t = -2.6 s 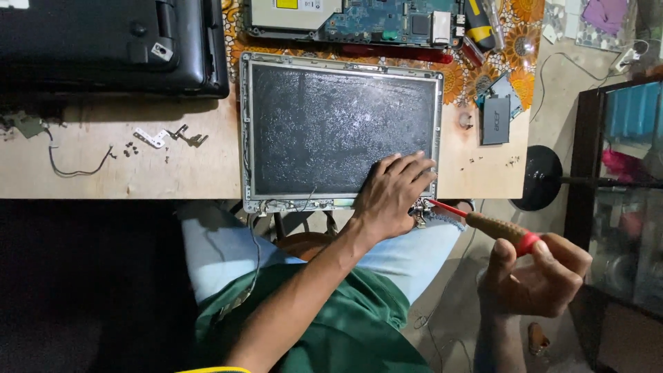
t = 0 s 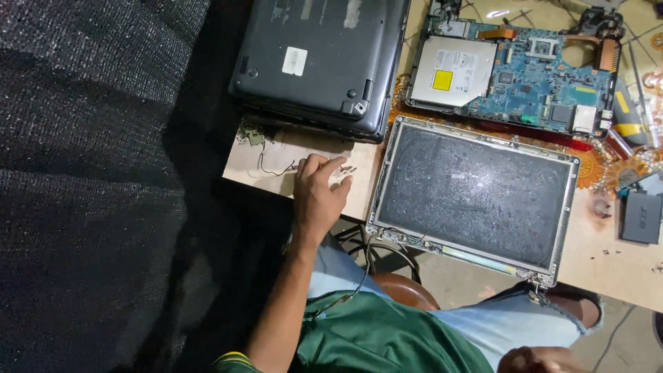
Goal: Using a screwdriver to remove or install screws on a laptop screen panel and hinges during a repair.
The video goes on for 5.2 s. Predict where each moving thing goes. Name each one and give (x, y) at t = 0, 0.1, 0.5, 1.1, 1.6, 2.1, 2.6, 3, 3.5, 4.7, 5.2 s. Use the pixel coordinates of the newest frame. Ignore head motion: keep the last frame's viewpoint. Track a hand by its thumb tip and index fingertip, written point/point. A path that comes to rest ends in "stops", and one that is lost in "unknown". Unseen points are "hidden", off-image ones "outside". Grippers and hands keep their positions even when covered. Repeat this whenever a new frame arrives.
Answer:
metal laptop hinge: (340, 172) (340, 173) (328, 167) (408, 275) (396, 274) (396, 263) (379, 235) stops
left hand: (346, 179)/(343, 164) (351, 176)/(347, 163) (342, 174)/(344, 171) (394, 298)/(409, 295) (393, 294)/(396, 290) (374, 259)/(375, 257) (366, 246)/(368, 234) (354, 239)/(366, 224) (358, 240)/(366, 223) stops

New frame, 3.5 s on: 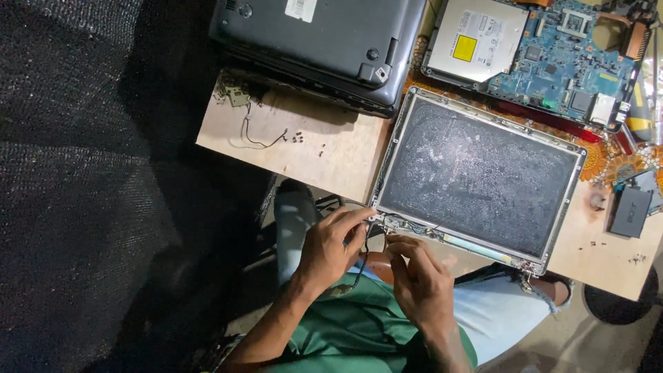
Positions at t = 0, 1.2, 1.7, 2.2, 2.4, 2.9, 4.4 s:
left hand: (363, 226)/(373, 209) (369, 222)/(375, 208) (362, 222)/(371, 206) (361, 215)/(372, 204) (363, 212)/(374, 203) (355, 221)/(373, 204) (370, 214)/(371, 211)
right hand: (393, 253)/(388, 251) (393, 247)/(388, 251) (392, 248)/(385, 246) (389, 248)/(386, 242) (392, 248)/(386, 242) (458, 206)/(475, 173) (426, 159)/(439, 133)

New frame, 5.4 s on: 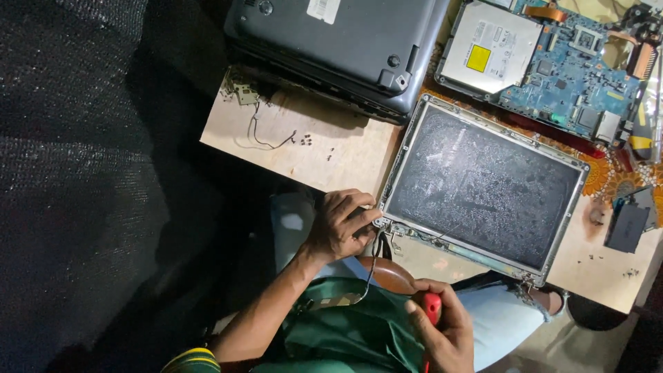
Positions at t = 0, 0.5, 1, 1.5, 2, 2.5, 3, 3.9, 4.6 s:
red-tipped screwdriver: (430, 315) (404, 265) (405, 261) (407, 262) (410, 268) (409, 264) (420, 261) (409, 265) (409, 265)
left hand: (369, 224)/(380, 212) (359, 227)/(379, 215) (376, 219)/(385, 195) (377, 217)/(388, 192) (385, 215)/(389, 190) (387, 217)/(387, 192) (386, 214)/(387, 193) (381, 217)/(388, 195) (374, 210)/(390, 194)
right hand: (407, 303)/(413, 286) (390, 256)/(392, 241) (392, 257)/(390, 243) (391, 268)/(390, 242) (392, 262)/(394, 247) (398, 256)/(397, 246) (401, 250)/(400, 242) (398, 263)/(394, 245) (398, 259)/(395, 245)

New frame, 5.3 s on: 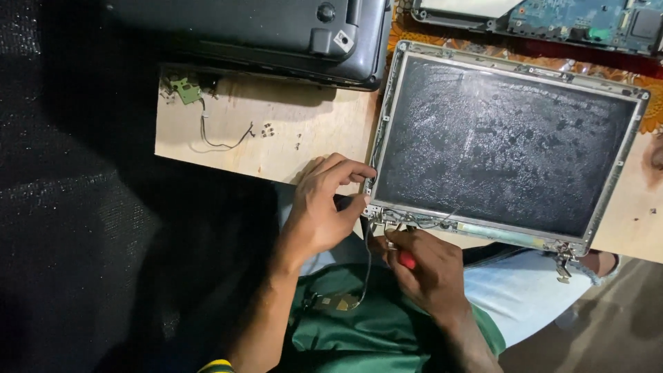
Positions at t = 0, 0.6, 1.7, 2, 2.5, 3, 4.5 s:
red-tipped screwdriver: (408, 261) (412, 262) (407, 259) (404, 259) (404, 257) (417, 270) (444, 277)
metal laptop hinge: (383, 218) (386, 215) (382, 218) (383, 218) (383, 218) (387, 221) (411, 239)
display cable with flat taped end: (358, 301) (358, 301) (358, 301) (358, 301) (358, 301) (358, 301) (371, 255)
left hand: (364, 197)/(373, 179) (366, 197)/(371, 165) (360, 197)/(369, 173) (365, 200)/(369, 175) (360, 198)/(367, 175) (354, 203)/(350, 195) (388, 214)/(388, 220)
right hand: (391, 252)/(388, 237) (399, 261)/(394, 235) (390, 250)/(387, 240) (383, 255)/(387, 240) (386, 255)/(392, 251) (399, 264)/(396, 245) (424, 268)/(414, 254)

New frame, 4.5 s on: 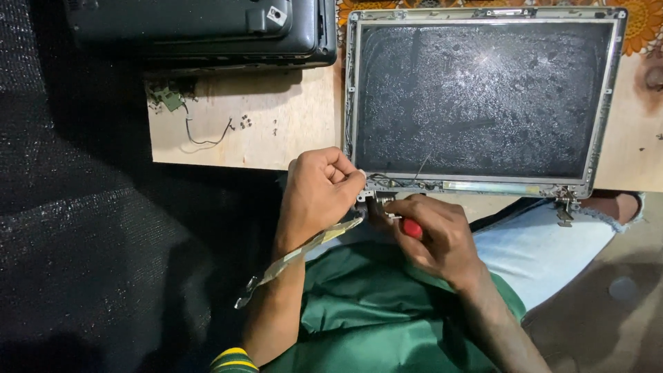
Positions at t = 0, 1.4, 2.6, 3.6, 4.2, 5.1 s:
red-tipped screwdriver: (413, 229) (407, 227) (389, 226) (378, 210) (382, 210) (379, 205)
metal laptop hinge: (379, 198) (365, 188) (357, 185) hidden (349, 186) (341, 188)
display cable with flat taped end: (350, 223) (335, 252) (344, 250) (346, 258) (355, 277) (366, 267)
left hand: (355, 178)/(358, 185) (341, 192)/(346, 181) (343, 190)/(342, 179) (343, 196)/(341, 171) (342, 191)/(340, 174) (333, 194)/(335, 175)
right hand: (392, 223)/(383, 211) (380, 221)/(381, 217) (358, 219)/(363, 209) (349, 207)/(343, 188) (357, 212)/(354, 208) (363, 214)/(354, 211)

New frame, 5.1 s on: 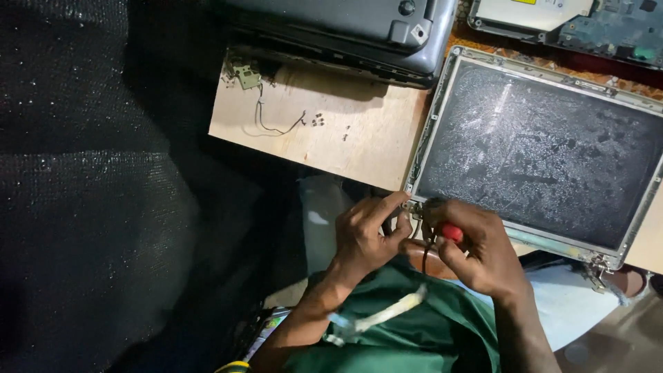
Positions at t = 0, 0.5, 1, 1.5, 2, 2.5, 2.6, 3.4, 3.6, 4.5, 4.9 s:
red-tipped screwdriver: (453, 234) (455, 226) (455, 235) (448, 255) (451, 264) (469, 266) (467, 274) (429, 288) (432, 286) (458, 291) (460, 294)
display cable with flat taped end: (422, 291) (458, 286) (459, 285) (442, 232) (440, 231) (454, 247) (450, 250) (407, 240) (411, 243) (419, 234) (421, 232)
left hand: (404, 212)/(411, 194) (406, 209)/(411, 193) (405, 209)/(409, 193) (408, 202)/(399, 188) (406, 201)/(396, 199) (403, 204)/(394, 201) (404, 203)/(394, 200) (403, 203)/(395, 202) (404, 202)/(396, 203) (405, 206)/(421, 210) (404, 204)/(413, 203)
right hand: (433, 239)/(423, 234) (436, 222)/(430, 213) (435, 224)/(424, 217) (426, 249)/(424, 232) (427, 246)/(429, 230) (442, 250)/(452, 239) (443, 255)/(448, 242) (404, 273)/(403, 234) (409, 259)/(411, 238) (426, 276)/(424, 234) (423, 278)/(422, 232)

